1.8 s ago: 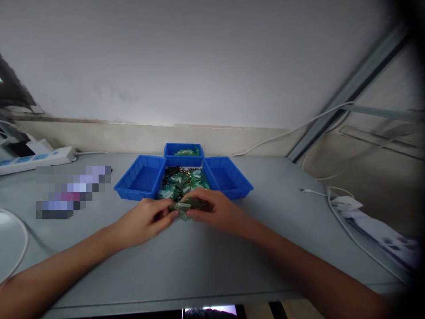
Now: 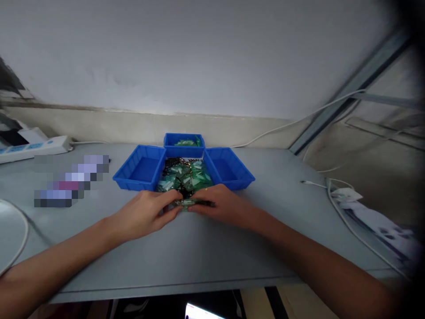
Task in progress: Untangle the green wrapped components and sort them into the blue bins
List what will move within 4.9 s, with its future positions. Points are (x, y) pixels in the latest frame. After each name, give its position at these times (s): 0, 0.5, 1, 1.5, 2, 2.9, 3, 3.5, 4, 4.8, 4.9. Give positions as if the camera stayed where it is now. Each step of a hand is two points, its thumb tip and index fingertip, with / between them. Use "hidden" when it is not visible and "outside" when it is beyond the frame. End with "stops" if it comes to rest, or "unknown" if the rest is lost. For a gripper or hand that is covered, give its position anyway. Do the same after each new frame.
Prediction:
left hand: (177, 211)/(179, 203) (180, 209)/(182, 202) (181, 211)/(183, 204) (180, 212)/(183, 207) (180, 212)/(183, 205) (178, 212)/(181, 205) (178, 212)/(181, 204) (177, 211)/(178, 203) (178, 207)/(169, 210) stops

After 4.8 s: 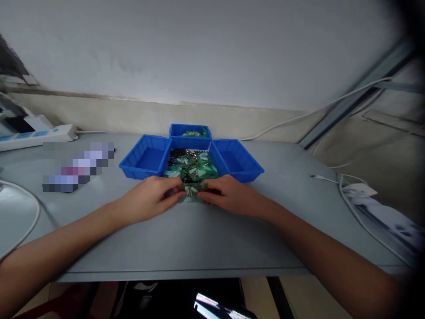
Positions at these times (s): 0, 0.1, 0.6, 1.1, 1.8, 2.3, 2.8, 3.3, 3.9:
small green plastic packet: (191, 191) (190, 191) (191, 189) (192, 188) (194, 171) (204, 187) (193, 184) (192, 179) (202, 180)
left hand: (183, 195)/(178, 198) (184, 194)/(178, 197) (183, 193)/(177, 197) (183, 191)/(188, 175) (178, 178)/(180, 171) (193, 193)/(198, 188) (187, 185)/(185, 185) (183, 177)/(187, 180) (191, 198)/(200, 194)
right hand: (198, 195)/(208, 202) (199, 195)/(208, 202) (198, 195)/(206, 202) (200, 190)/(208, 203) (203, 186)/(203, 186) (195, 196)/(187, 183) (201, 184)/(196, 183) (210, 182)/(196, 185) (195, 192)/(194, 192)

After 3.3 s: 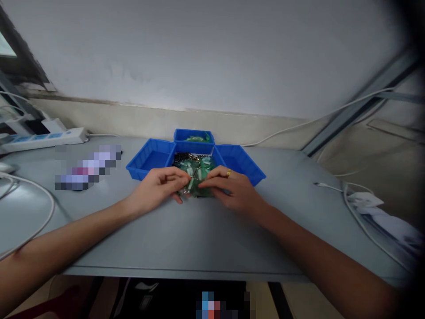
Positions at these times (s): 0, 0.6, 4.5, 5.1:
small green plastic packet: (196, 182) (205, 183) hidden hidden
left hand: (188, 179)/(191, 183) (194, 200)/(203, 196) (185, 200)/(186, 200) (180, 190)/(176, 184)
right hand: (212, 186)/(199, 188) (198, 195)/(197, 195) (286, 283)/(273, 270) (196, 192)/(197, 188)

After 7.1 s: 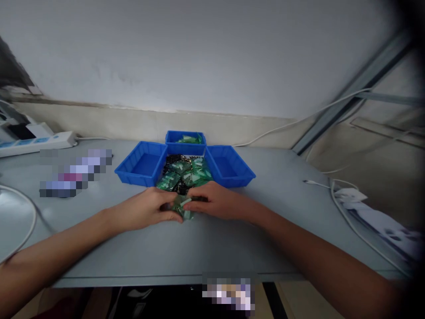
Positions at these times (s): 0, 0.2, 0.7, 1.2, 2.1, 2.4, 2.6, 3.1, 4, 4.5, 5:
left hand: (183, 217)/(173, 214) (183, 211)/(175, 217) (179, 214)/(177, 216) (179, 214)/(173, 216) (181, 214)/(173, 218) (181, 222)/(175, 224) (180, 230)/(182, 225) (180, 220)/(187, 220) (175, 215)/(171, 218) (174, 210)/(169, 215) (171, 209)/(163, 219)
right hand: (186, 209)/(197, 212) (187, 212)/(190, 211) (187, 219)/(195, 213) (189, 221)/(201, 215) (189, 213)/(198, 225) (189, 215)/(193, 223) (191, 216)/(195, 226) (194, 226)/(198, 224) (192, 211)/(196, 215) (191, 204)/(205, 208) (188, 203)/(197, 208)

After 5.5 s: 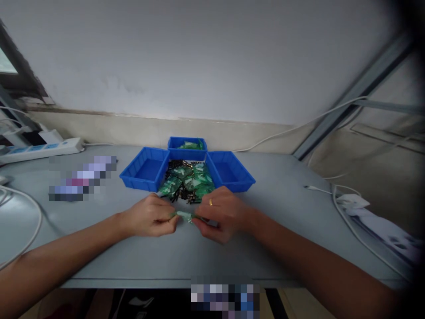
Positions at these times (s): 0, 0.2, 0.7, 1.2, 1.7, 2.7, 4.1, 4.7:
small green plastic packet: (185, 216) (188, 227) (188, 198) (185, 205) (186, 203) (185, 208) stops
left hand: (178, 220)/(160, 229) (180, 229)/(168, 234) (186, 210)/(170, 220) (184, 220)/(175, 221) (180, 208)/(171, 201) (180, 212)/(173, 211) stops
right hand: (197, 221)/(203, 224) (201, 229)/(208, 229) (192, 199)/(199, 192) (188, 217)/(181, 199) (193, 206)/(182, 203) (190, 212)/(189, 211) unknown

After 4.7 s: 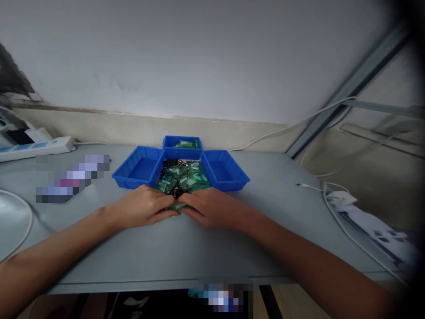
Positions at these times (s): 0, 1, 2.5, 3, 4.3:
left hand: (176, 214)/(166, 211) (176, 212)/(162, 214) (175, 213)/(167, 213) (175, 213)/(164, 213) (175, 206)/(176, 196)
right hand: (186, 210)/(185, 209) (183, 198)/(197, 201) (184, 206)/(196, 212) (184, 207)/(194, 213) (192, 205)/(193, 212)

